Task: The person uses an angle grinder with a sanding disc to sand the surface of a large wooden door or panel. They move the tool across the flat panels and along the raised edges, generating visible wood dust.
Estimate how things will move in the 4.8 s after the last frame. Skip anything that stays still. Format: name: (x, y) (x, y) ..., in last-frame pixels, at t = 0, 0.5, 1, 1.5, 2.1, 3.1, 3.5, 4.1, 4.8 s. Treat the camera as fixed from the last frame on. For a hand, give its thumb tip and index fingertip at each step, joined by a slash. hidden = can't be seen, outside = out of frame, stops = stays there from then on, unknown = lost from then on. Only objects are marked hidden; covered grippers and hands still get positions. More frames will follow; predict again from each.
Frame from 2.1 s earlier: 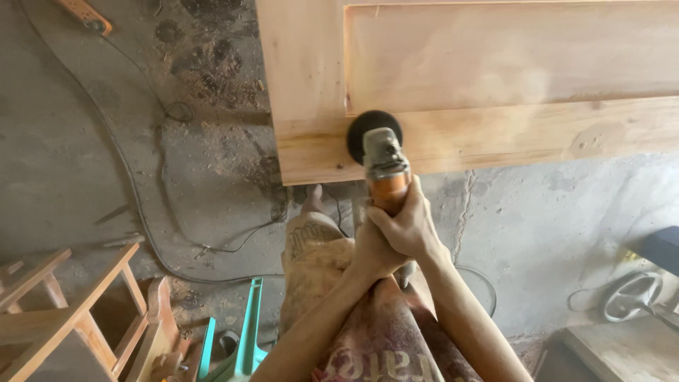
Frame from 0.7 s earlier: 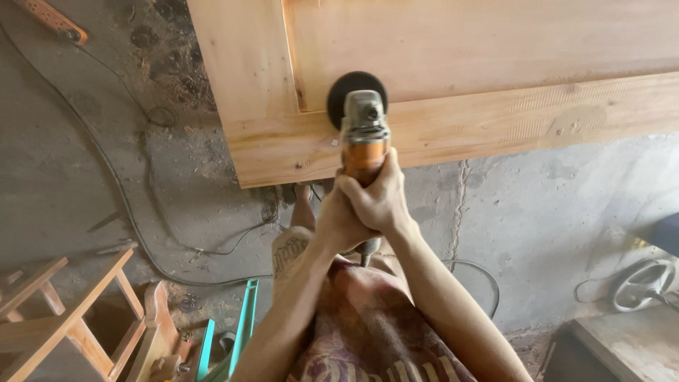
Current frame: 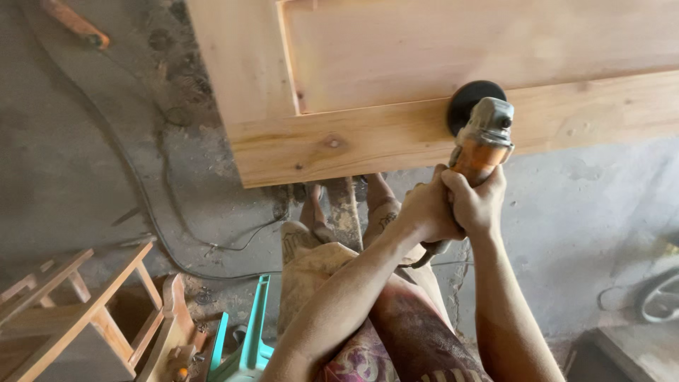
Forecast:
orange angle grinder with black sanding disc: (483, 149) (315, 182) (321, 195) (470, 185) (569, 165) (265, 212) (432, 210) (575, 185) (513, 160)
left hand: (465, 233)/(446, 182) (348, 248)/(329, 211) (374, 252)/(354, 222) (503, 258)/(479, 212) (560, 241)/(533, 195) (330, 252)/(315, 224) (465, 276)/(448, 234) (588, 260)/(571, 216) (527, 234)/(512, 193)
right hand: (448, 175)/(463, 160) (297, 213)/(320, 183) (315, 230)/(335, 200) (454, 215)/(476, 188) (542, 192)/(556, 172) (281, 247)/(298, 214) (423, 239)/(444, 214) (569, 213)/(590, 186) (504, 190)/(524, 169)

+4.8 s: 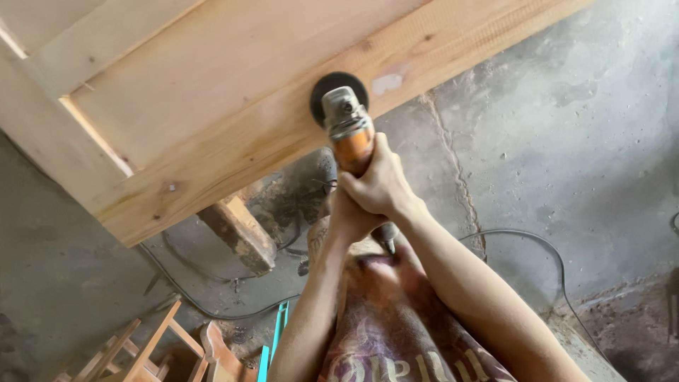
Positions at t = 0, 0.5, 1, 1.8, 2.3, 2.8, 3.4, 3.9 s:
orange angle grinder with black sanding disc: (351, 138) (272, 165) (429, 79) (491, 30) (324, 110) (288, 175) (430, 122) (538, 50)
left hand: (398, 205)/(375, 168) (347, 208)/(318, 175) (472, 157)/(442, 111) (519, 128)/(476, 87) (381, 179)/(350, 144) (357, 213)/(327, 191) (501, 167)/(467, 136) (560, 145)/(529, 109)
right hand: (346, 171)/(367, 142) (278, 197)/(296, 163) (413, 114)/(439, 84) (466, 69)/(489, 36) (315, 150)/(336, 118) (293, 203)/(305, 168) (430, 153)/(447, 119) (512, 87)/(529, 63)

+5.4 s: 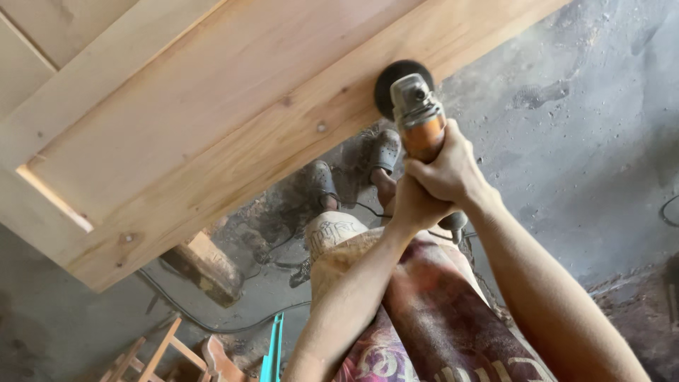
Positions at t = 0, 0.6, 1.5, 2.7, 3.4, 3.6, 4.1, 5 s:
orange angle grinder with black sanding disc: (421, 127) (475, 87) (363, 141) (507, 9) (450, 59) (528, 16) outside (500, 45)
left hand: (472, 196)/(445, 155) (491, 172)/(475, 132) (423, 202)/(403, 167) (558, 88)/(516, 55) (531, 106)/(497, 80) (602, 74)/(555, 43) outside (563, 108)/(502, 90)
right hand: (413, 165)/(433, 132) (452, 119)/(480, 95) (360, 175)/(381, 143) (495, 44)/(518, 9) (456, 93)/(470, 54) (527, 49)/(547, 1) outside (489, 93)/(494, 56)

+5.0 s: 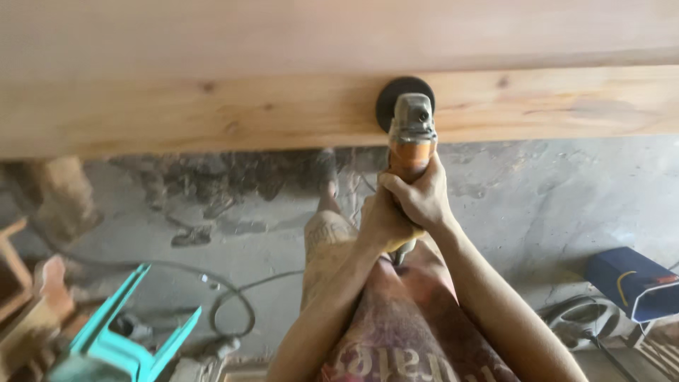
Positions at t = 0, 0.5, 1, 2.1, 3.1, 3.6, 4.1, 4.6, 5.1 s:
orange angle grinder with black sanding disc: (412, 146) (324, 186) (444, 191) (483, 148) (461, 174) (607, 167) (614, 149) (419, 147) (583, 143)
left hand: (429, 222)/(401, 181) (373, 240)/(347, 208) (476, 253)/(450, 214) (489, 227)/(460, 175) (478, 247)/(455, 191) (607, 247)/(582, 191) (591, 233)/(573, 180) (469, 221)/(442, 172) (588, 227)/(570, 175)
right hand: (383, 181)/(405, 152) (321, 222)/(339, 190) (434, 221)/(454, 195) (457, 175)/(478, 152) (442, 200)/(465, 173) (589, 188)/(610, 163) (597, 167)/(615, 151) (424, 180)/(440, 146) (563, 171)/(585, 152)

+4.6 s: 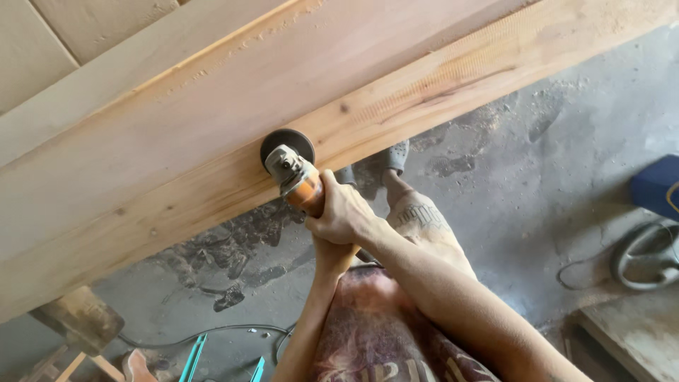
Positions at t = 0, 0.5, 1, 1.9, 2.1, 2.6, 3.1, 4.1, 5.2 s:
orange angle grinder with black sanding disc: (302, 187) (457, 121) (590, 70) (320, 162) (329, 170) (521, 72) outside (430, 140) (636, 71)
left hand: (377, 233)/(342, 195) (494, 200)/(465, 151) (600, 165)/(566, 116) (394, 201)/(365, 175) (407, 199)/(376, 179) (573, 152)/(536, 104) outside/(658, 54) (505, 204)/(462, 165) (630, 164)/(591, 123)
right hand: (313, 216)/(322, 178) (444, 157)/(466, 126) (566, 99)/(580, 78) (330, 196)/(341, 161) (341, 200)/(350, 164) (511, 107)/(526, 76) (662, 37)/(671, 13) (442, 169)/(449, 137) (612, 102)/(618, 84)

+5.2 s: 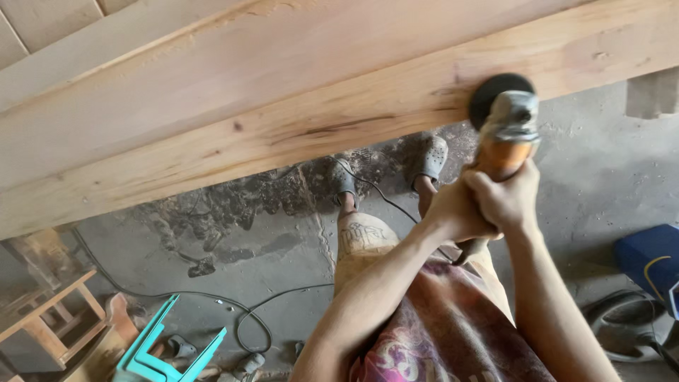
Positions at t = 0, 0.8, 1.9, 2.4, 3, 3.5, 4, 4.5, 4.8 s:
orange angle grinder with black sanding disc: (506, 143) (201, 213) (548, 138) (638, 117) (417, 134) (571, 104) outside (574, 123) (534, 128)
left hand: (491, 232)/(472, 184) (234, 244)/(245, 220) (554, 228)/(537, 174) (585, 213)/(574, 165) (457, 216)/(442, 171) (604, 194)/(569, 130) outside (599, 211)/(576, 168) (579, 217)/(558, 173)
right hand: (473, 170)/(487, 152) (205, 242)/(221, 215) (525, 170)/(551, 142) (589, 139)/(606, 126) (413, 167)/(436, 137) (544, 140)/(580, 111) outside (562, 145)/(594, 118) (527, 161)/(552, 132)

